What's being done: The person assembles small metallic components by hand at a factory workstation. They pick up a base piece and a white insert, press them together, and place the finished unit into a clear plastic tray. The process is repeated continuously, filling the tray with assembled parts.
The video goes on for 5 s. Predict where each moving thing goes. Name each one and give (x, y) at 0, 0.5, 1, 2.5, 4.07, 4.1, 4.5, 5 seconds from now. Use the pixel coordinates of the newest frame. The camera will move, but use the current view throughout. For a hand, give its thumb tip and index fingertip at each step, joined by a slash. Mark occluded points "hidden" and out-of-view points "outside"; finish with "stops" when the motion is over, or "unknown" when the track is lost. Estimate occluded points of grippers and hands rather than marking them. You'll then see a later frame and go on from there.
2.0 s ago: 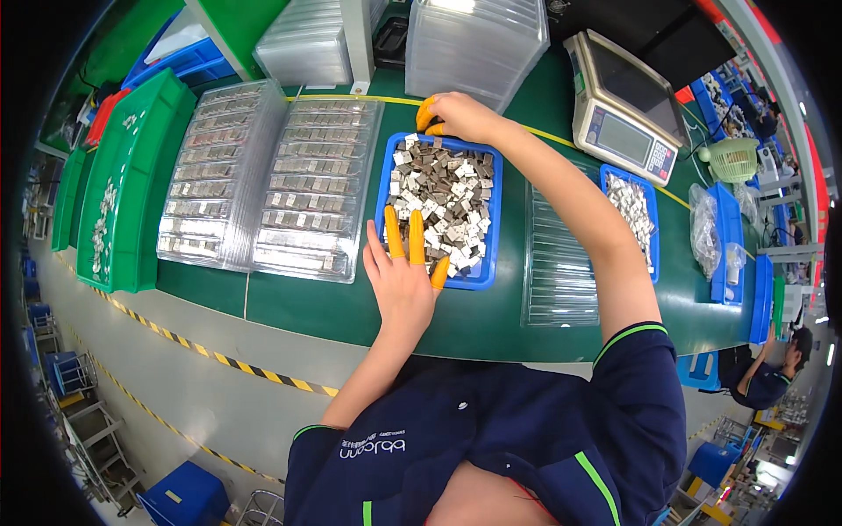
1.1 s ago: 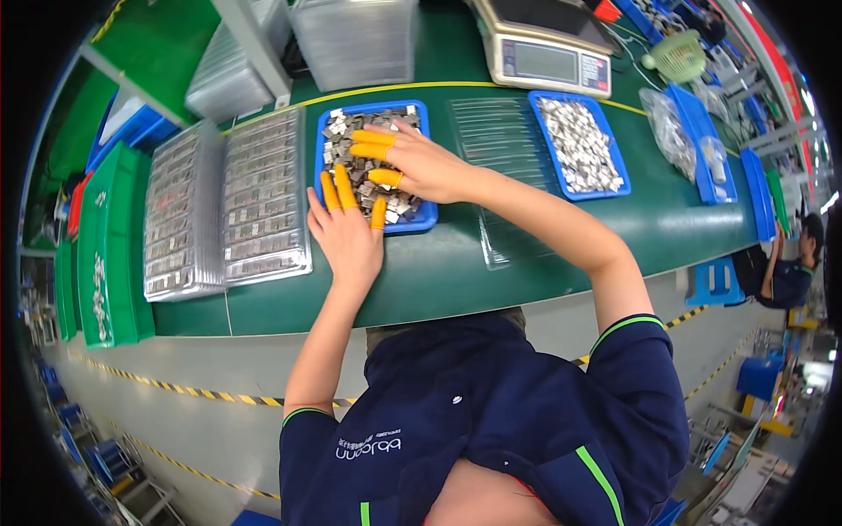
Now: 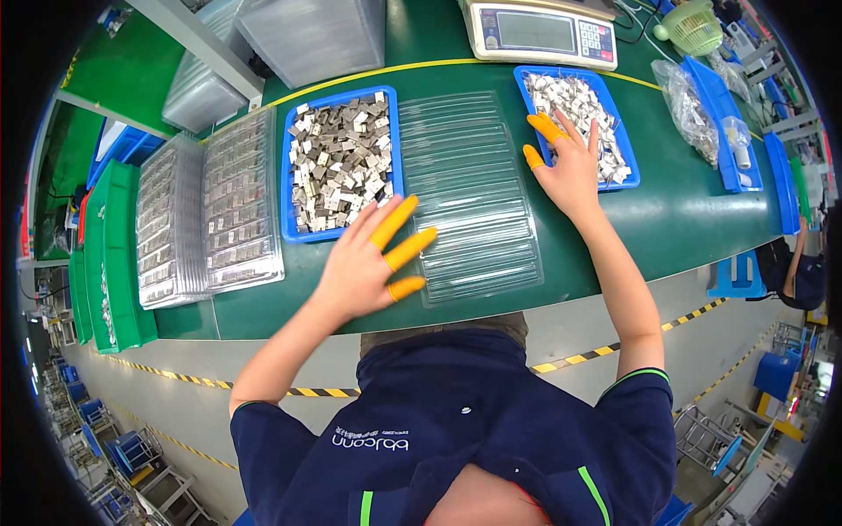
clear ribbed plastic tray: (468, 195) (464, 188) (473, 208) stops
small metal shell: hidden hidden hidden (413, 175) (434, 215) (432, 212) (416, 203) (415, 195)
white insert with wires: hidden hidden hidden (465, 128) (443, 213) (440, 212) (436, 184) (423, 197)
left hand: (418, 280)/(434, 236) (384, 212)/(420, 191) (461, 253)/(478, 203) (400, 181)/(403, 164) (423, 221)/(427, 200) (423, 220)/(426, 199) (422, 209)/(423, 198) (414, 201)/(418, 204)
right hand: (528, 149)/(535, 122) (455, 189)/(450, 148) (530, 105)/(536, 74) (474, 137)/(468, 120) (440, 222)/(432, 198) (439, 221)/(432, 198) (451, 197)/(445, 180) (440, 203)/(433, 174)

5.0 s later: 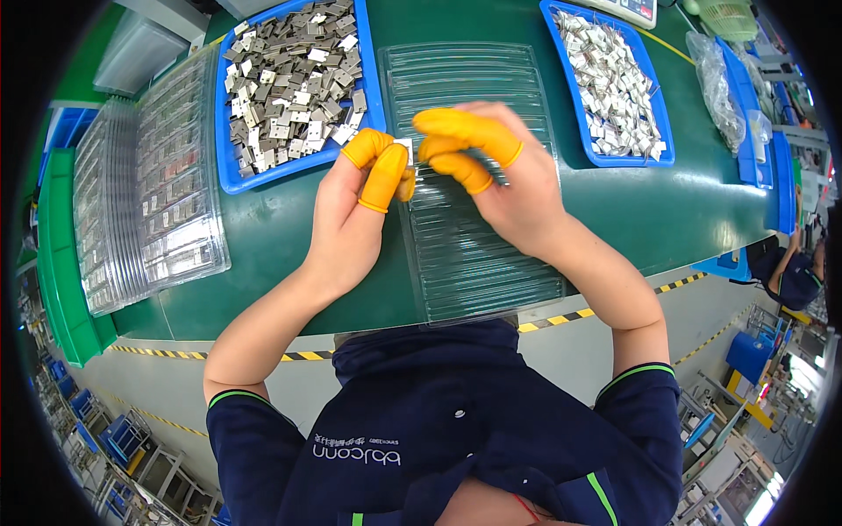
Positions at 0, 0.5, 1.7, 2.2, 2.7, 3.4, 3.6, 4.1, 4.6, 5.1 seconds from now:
small metal shell: (403, 150) (407, 148) (395, 58) stops
small metal shell: hidden hidden hidden (297, 133) (363, 111) (430, 121) (420, 125) (419, 127) (432, 139) (455, 204)
white insert with wires: hidden hidden hidden hidden (615, 38) (482, 71) (463, 99) (457, 119) (452, 139) (467, 205)
left hand: (403, 160)/(408, 164) (411, 166)/(414, 159) (363, 141)/(351, 103) (315, 137)/(304, 120) (342, 130)/(351, 105) (412, 133)/(411, 105) (412, 134)/(408, 108) (403, 140)/(397, 110) (413, 152)/(411, 124) (433, 203)/(440, 176)
right hand: (440, 164)/(434, 122) (445, 156)/(449, 136) (571, 36)/(572, 18) (589, 69)/(596, 55) (623, 46)/(632, 41) (495, 88)/(487, 68) (476, 114)/(465, 93) (467, 128)/(457, 103) (463, 153)/(468, 121) (463, 199)/(454, 182)

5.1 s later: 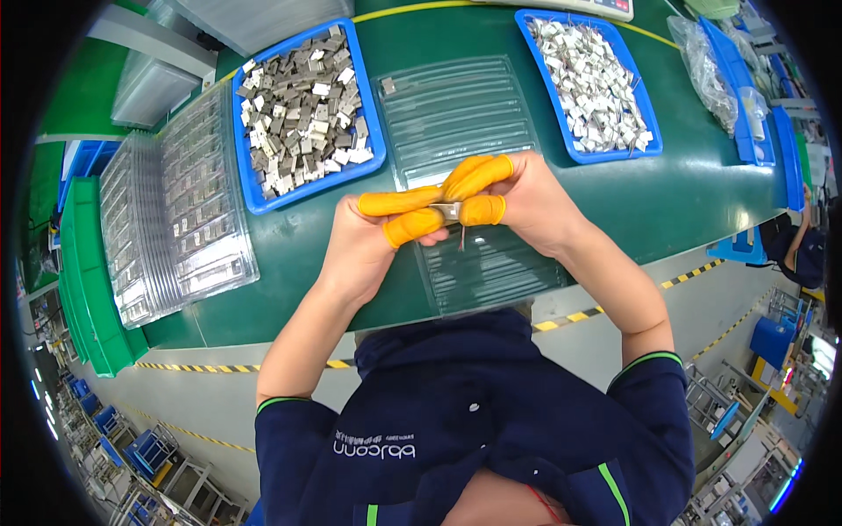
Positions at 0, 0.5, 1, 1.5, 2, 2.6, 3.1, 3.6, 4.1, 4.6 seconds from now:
small metal shell: (445, 212) (401, 112) (400, 86) stops
small metal shell: hidden hidden hidden hidden (314, 131) (387, 127) (467, 145) (466, 177) (439, 165) (433, 162)
white insert with wires: hidden hidden hidden hidden hidden (601, 98) (493, 145) (482, 169) (489, 146) (473, 165)
left hand: (428, 213)/(434, 189) (371, 176)/(369, 146) (322, 200)/(318, 174) (318, 133)/(307, 111) (317, 144)/(306, 127) (392, 136)/(383, 124) (447, 161)/(458, 149) (467, 199)/(471, 184) (434, 173)/(457, 175) (423, 180)/(435, 159)
right hand: (454, 207)/(445, 193) (413, 129)/(416, 109) (423, 91)/(421, 79) (585, 90)/(592, 76) (596, 86)/(602, 75) (604, 99)/(612, 84) (501, 157)/(501, 127) (487, 178)/(486, 149) (498, 164)/(490, 145) (486, 173)/(480, 163)

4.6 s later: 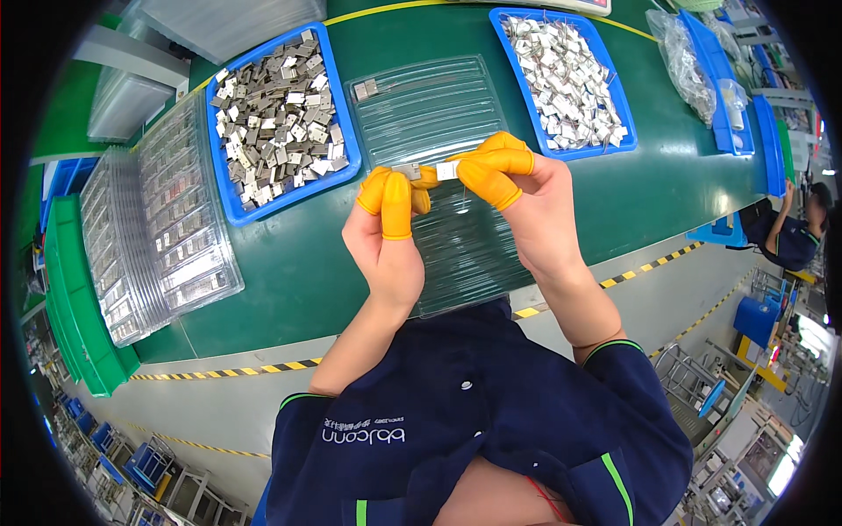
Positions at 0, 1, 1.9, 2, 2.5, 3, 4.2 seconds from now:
small metal shell: (408, 171) (467, 205) (458, 241) (451, 234) (382, 83) stops
white insert with wires: (447, 171) (482, 204) (469, 240) (462, 233) hidden hidden hidden
left hand: (399, 188)/(410, 166) (462, 219)/(467, 224) (449, 251)/(451, 251) (445, 244)/(449, 246) (426, 258)/(411, 216) (342, 204)/(334, 174) (312, 149)/(324, 144)
right hand: (460, 179)/(454, 168) (495, 209)/(493, 194) (466, 250)/(454, 227) (460, 242)/(450, 223) (404, 79)/(400, 63) (495, 58)/(495, 40) (535, 102)/(547, 99)

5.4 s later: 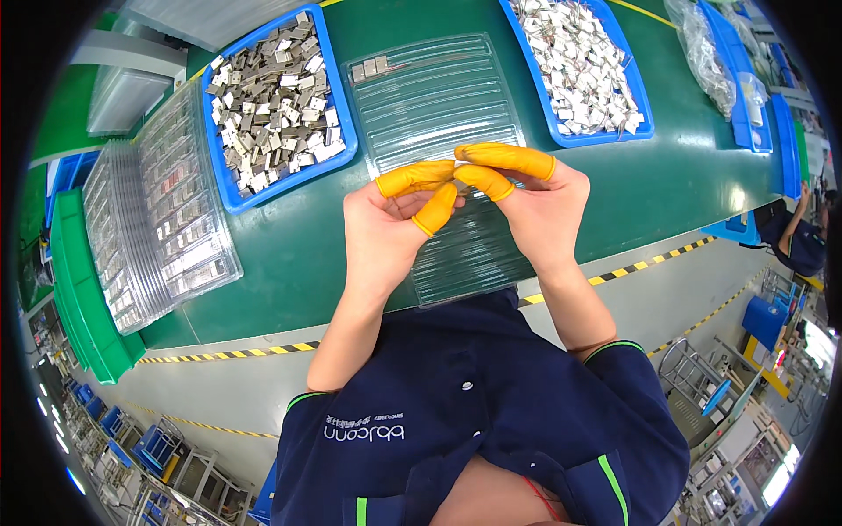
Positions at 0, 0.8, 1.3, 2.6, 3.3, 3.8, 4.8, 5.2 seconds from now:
small metal shell: (450, 180) (451, 198) (449, 228) (389, 167) (391, 62) (403, 65) stops
white insert with wires: (462, 164) (465, 198) (455, 229) (400, 174) hidden hidden hidden hidden
left hand: (450, 193)/(445, 164) (435, 213)/(437, 189) (435, 235)/(435, 214) (385, 176)/(400, 175) (418, 249)/(406, 219) (421, 252)/(409, 221) (307, 118)/(289, 112) (304, 103)/(299, 89)
right hand: (469, 175)/(471, 148) (477, 204)/(473, 175) (461, 230)/(450, 208) (436, 183)/(431, 167) (424, 58)/(414, 47) (478, 33)/(468, 12) (593, 40)/(601, 33) (594, 45)/(604, 33)

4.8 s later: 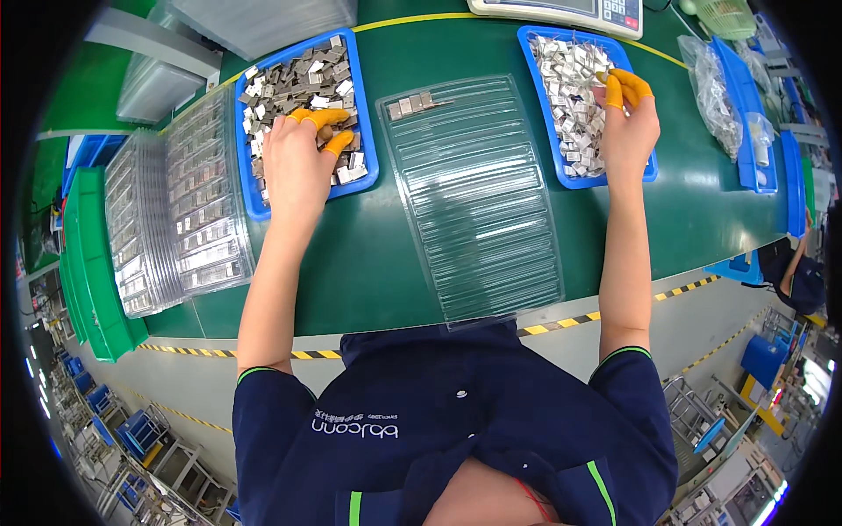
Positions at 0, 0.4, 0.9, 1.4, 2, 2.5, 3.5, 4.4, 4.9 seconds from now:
small metal shell: hidden (317, 125) (431, 152) (435, 162) (442, 167) (458, 203) (438, 104) (444, 106) (444, 106)
white insert with wires: (603, 78) (607, 84) (515, 105) (452, 163) (456, 168) (465, 212) hidden hidden hidden
left hand: (332, 139)/(315, 131) (331, 125)/(327, 112) (422, 162)/(420, 143) (424, 174)/(420, 153) (433, 180)/(428, 160) (443, 214)/(447, 189) (463, 287)/(456, 235) (384, 220)/(393, 182) (323, 139)/(320, 122)
right hand: (605, 83)/(612, 75) (605, 88)/(616, 75) (520, 117)/(517, 93) (461, 165)/(463, 146) (463, 174)/(467, 153) (460, 224)/(452, 190) (474, 105)/(465, 95) (580, 101)/(592, 83) (586, 97)/(597, 87)

